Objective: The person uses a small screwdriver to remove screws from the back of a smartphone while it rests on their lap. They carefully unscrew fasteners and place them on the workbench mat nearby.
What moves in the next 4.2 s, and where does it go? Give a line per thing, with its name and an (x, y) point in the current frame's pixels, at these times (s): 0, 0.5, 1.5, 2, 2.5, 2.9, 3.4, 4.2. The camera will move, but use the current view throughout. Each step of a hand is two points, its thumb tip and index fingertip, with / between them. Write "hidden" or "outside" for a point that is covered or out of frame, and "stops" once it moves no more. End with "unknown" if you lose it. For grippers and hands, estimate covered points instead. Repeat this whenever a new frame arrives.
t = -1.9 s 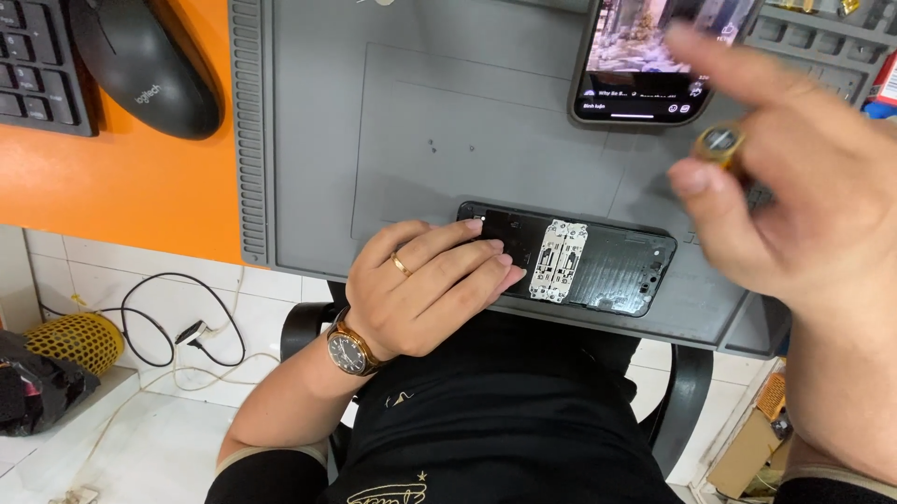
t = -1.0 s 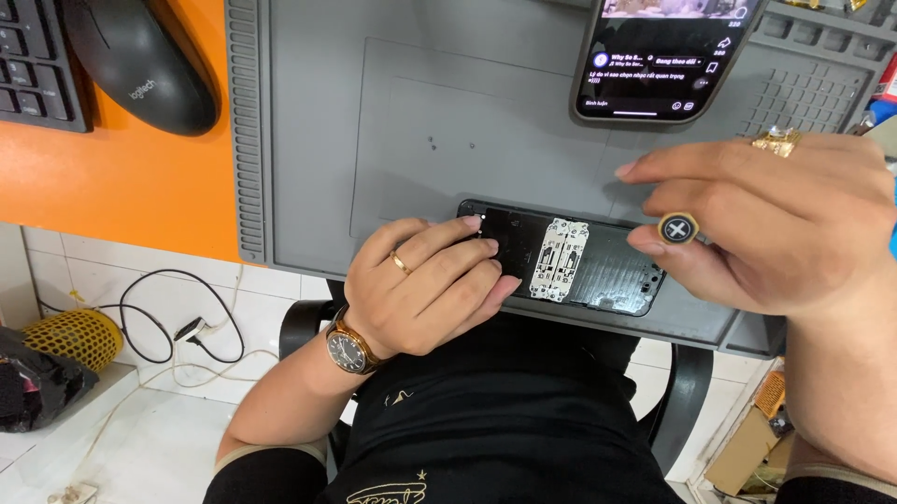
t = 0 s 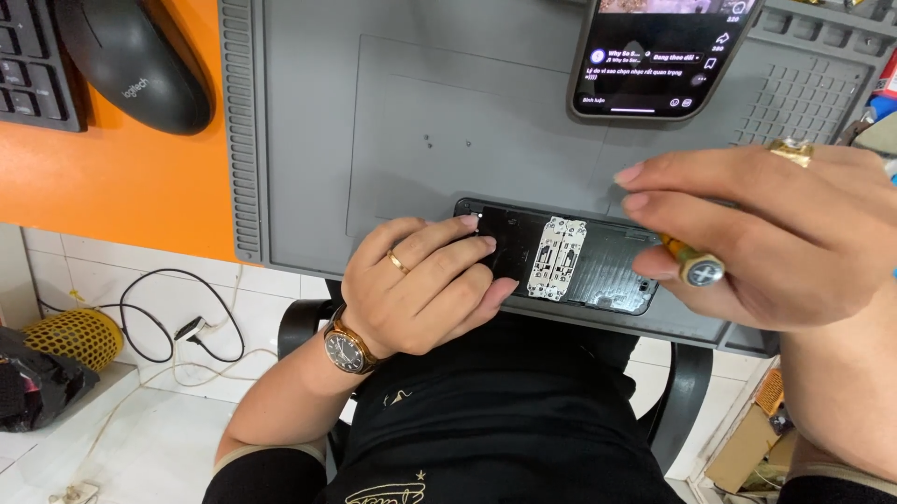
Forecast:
yellow and brass precision screwdriver: (687, 258) (653, 254) (565, 277) (602, 368) (586, 353) (596, 353) stops
left hand: (512, 278)/(476, 280) (510, 280)/(483, 278) (508, 256)/(493, 272) (517, 263)/(494, 272) (512, 269)/(492, 275) (508, 268)/(494, 274) stops
right hand: (643, 255)/(635, 203) (609, 250)/(619, 216) (565, 253)/(568, 232) (563, 374)/(547, 330) (544, 351)/(543, 314) (553, 355)/(546, 313) stops

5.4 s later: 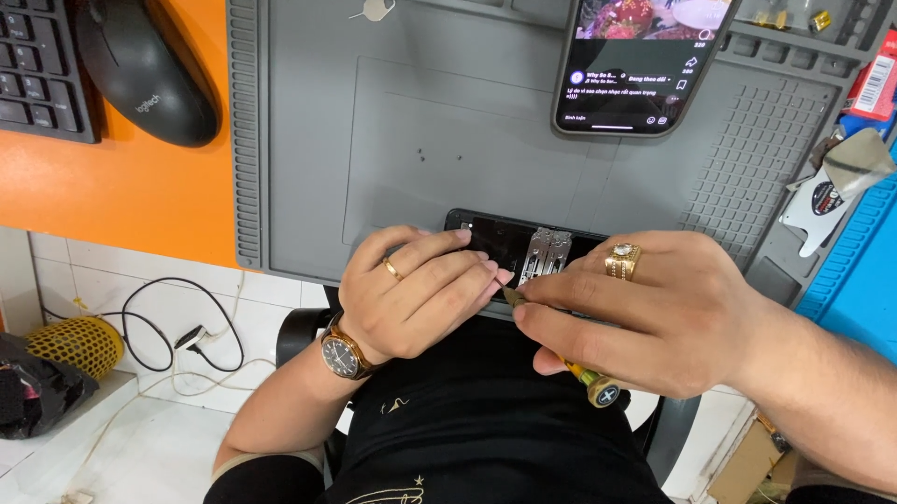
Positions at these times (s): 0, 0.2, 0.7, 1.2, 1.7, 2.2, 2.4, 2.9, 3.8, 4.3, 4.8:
yellow and brass precision screwdriver: (569, 363) (568, 363) (566, 365) (600, 356) (653, 270) (624, 290) (597, 312) (574, 326) hidden hidden hidden
left hand: (490, 272)/(484, 276) (490, 273)/(484, 275) (491, 272)/(483, 275) (510, 273)/(492, 269) (503, 267)/(500, 269) (499, 279)/(500, 283) (502, 287)/(497, 287) (502, 282)/(497, 285) (482, 291)/(486, 267) (497, 291)/(497, 249) (499, 285)/(500, 248)
right hand: (530, 354)/(531, 318) (529, 354)/(530, 317) (525, 352)/(526, 317) (558, 346)/(553, 313) (613, 279)/(622, 244) (580, 300)/(579, 276) (560, 317)/(565, 298) (538, 334)/(544, 315) (575, 309)/(587, 372) (578, 314)/(580, 383) (571, 327)/(586, 407)

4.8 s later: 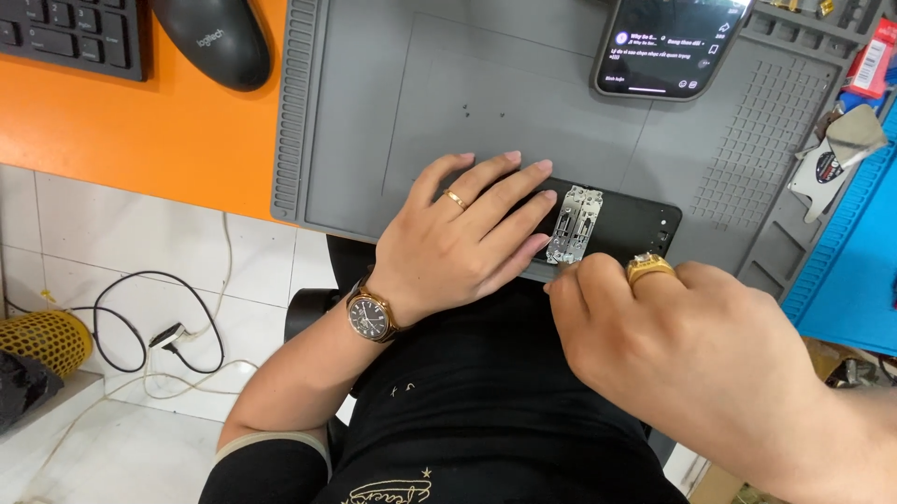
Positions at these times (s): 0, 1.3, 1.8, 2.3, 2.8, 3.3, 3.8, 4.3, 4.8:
yellow and brass precision screwdriver: hidden (602, 195) (589, 188) (646, 177) (601, 166) (607, 164) (680, 208) (692, 219) (650, 235)
black disassembled phone with silver hinge: (575, 227) (586, 204) (584, 203) (582, 207) (564, 208) (570, 206) (581, 206) stops
left hand: (547, 230)/(547, 196) (566, 243)/(538, 213) (556, 236)/(533, 217) (557, 233)/(543, 209) (537, 235)/(523, 220) (534, 239)/(519, 226) (548, 210)/(528, 193) (550, 224)/(537, 180) (534, 211)/(536, 179)
right hand: (618, 269)/(632, 346) (626, 201)/(609, 201) (615, 192)/(606, 189) (600, 164)/(614, 150) (570, 162)/(568, 134) (575, 164)/(574, 136) (645, 209)/(630, 186) (643, 228)/(631, 218) (611, 241)/(612, 239)

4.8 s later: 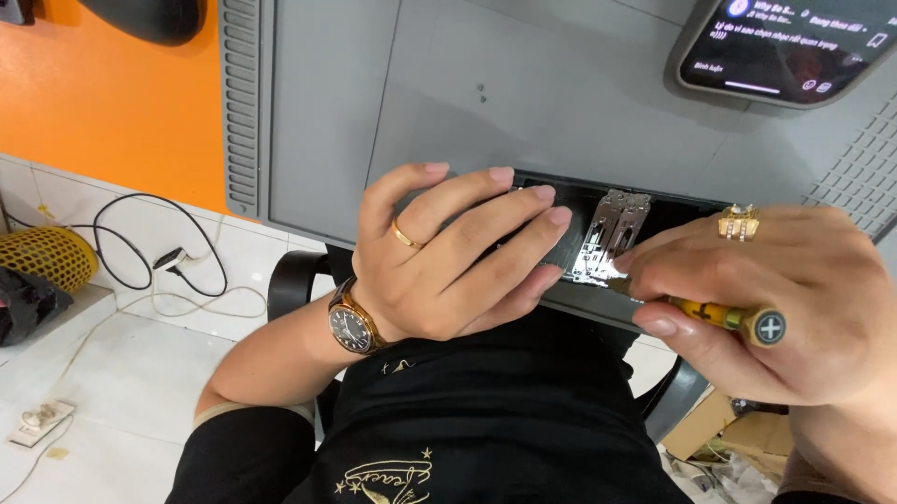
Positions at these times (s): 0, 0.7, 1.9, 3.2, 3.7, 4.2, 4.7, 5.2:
yellow and brass precision screwdriver: (698, 309) (684, 312) hidden (723, 215) (585, 171) (677, 384) (652, 403) (664, 425)
left hand: (549, 265)/(559, 214) (555, 270)/(556, 228) (557, 274)/(574, 223) (563, 258)/(577, 205) (561, 247)/(563, 209) (550, 264)/(536, 230) (537, 267)/(534, 260) (542, 259)/(541, 260)
right hand: (645, 310)/(645, 295) (629, 312)/(629, 291) (629, 333)/(658, 393) (630, 205)/(657, 182) (534, 162)/(540, 145) (643, 407)/(627, 355) (618, 416)/(622, 374) (623, 434)/(622, 389)

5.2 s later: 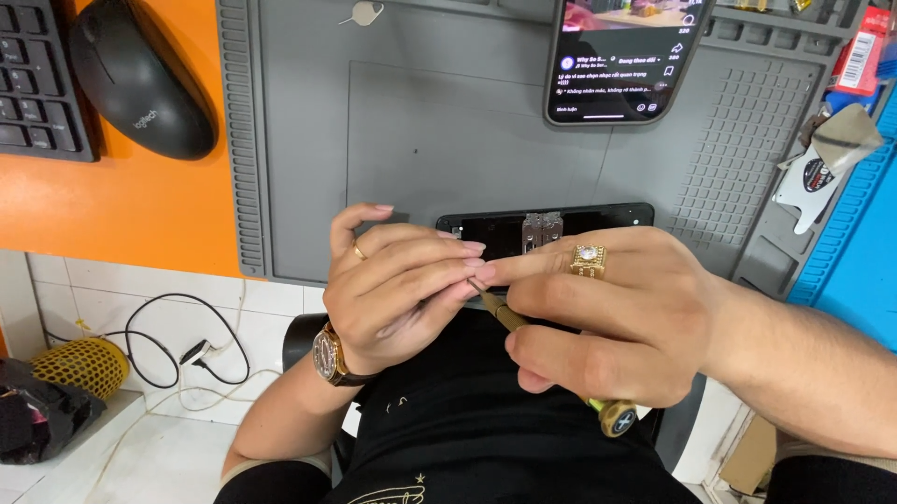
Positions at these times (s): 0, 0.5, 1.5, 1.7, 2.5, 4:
yellow and brass precision screwdriver: (554, 358) (557, 359) (547, 339) (587, 353) (646, 304) (550, 328)
left hand: (477, 267)/(477, 269) (474, 261)/(479, 269) (487, 269)/(482, 257) (515, 288)/(496, 230) (506, 262)/(494, 229) (490, 249)/(494, 229)
right hand: (523, 368)/(524, 340) (525, 371)/(528, 337) (494, 334)/(515, 312) (540, 355)/(537, 316) (628, 313)/(633, 287) (565, 300)/(582, 343)

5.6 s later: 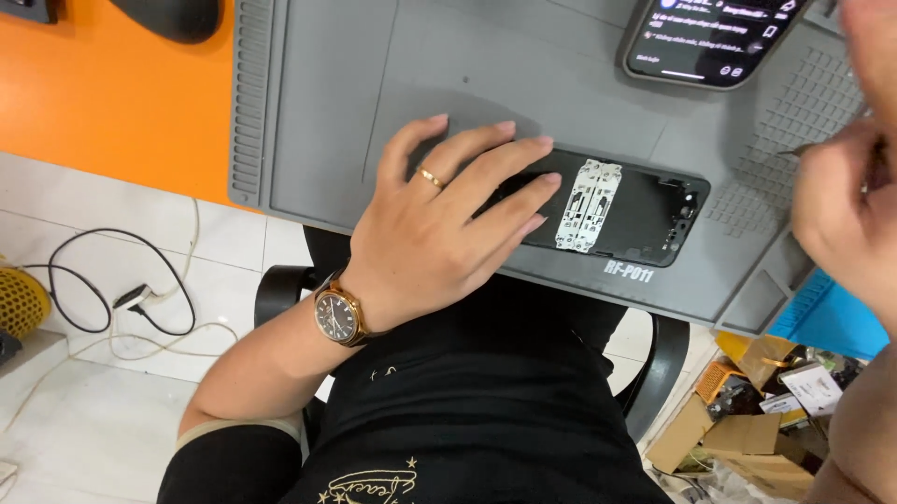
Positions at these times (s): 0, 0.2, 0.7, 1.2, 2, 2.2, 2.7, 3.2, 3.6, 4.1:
yellow and brass precision screwdriver: hidden hidden hidden (863, 130) (590, 173) (586, 146) (531, 162) (597, 219) (603, 230) (513, 145)
left hand: (535, 197)/(547, 182) (537, 201)/(548, 184) (534, 202)/(546, 184) (536, 198)/(545, 181) (543, 200)/(536, 186) (542, 191)/(540, 184) (509, 207)/(520, 206) (488, 185)/(499, 173) (513, 169)/(499, 118) (456, 201)/(445, 146)

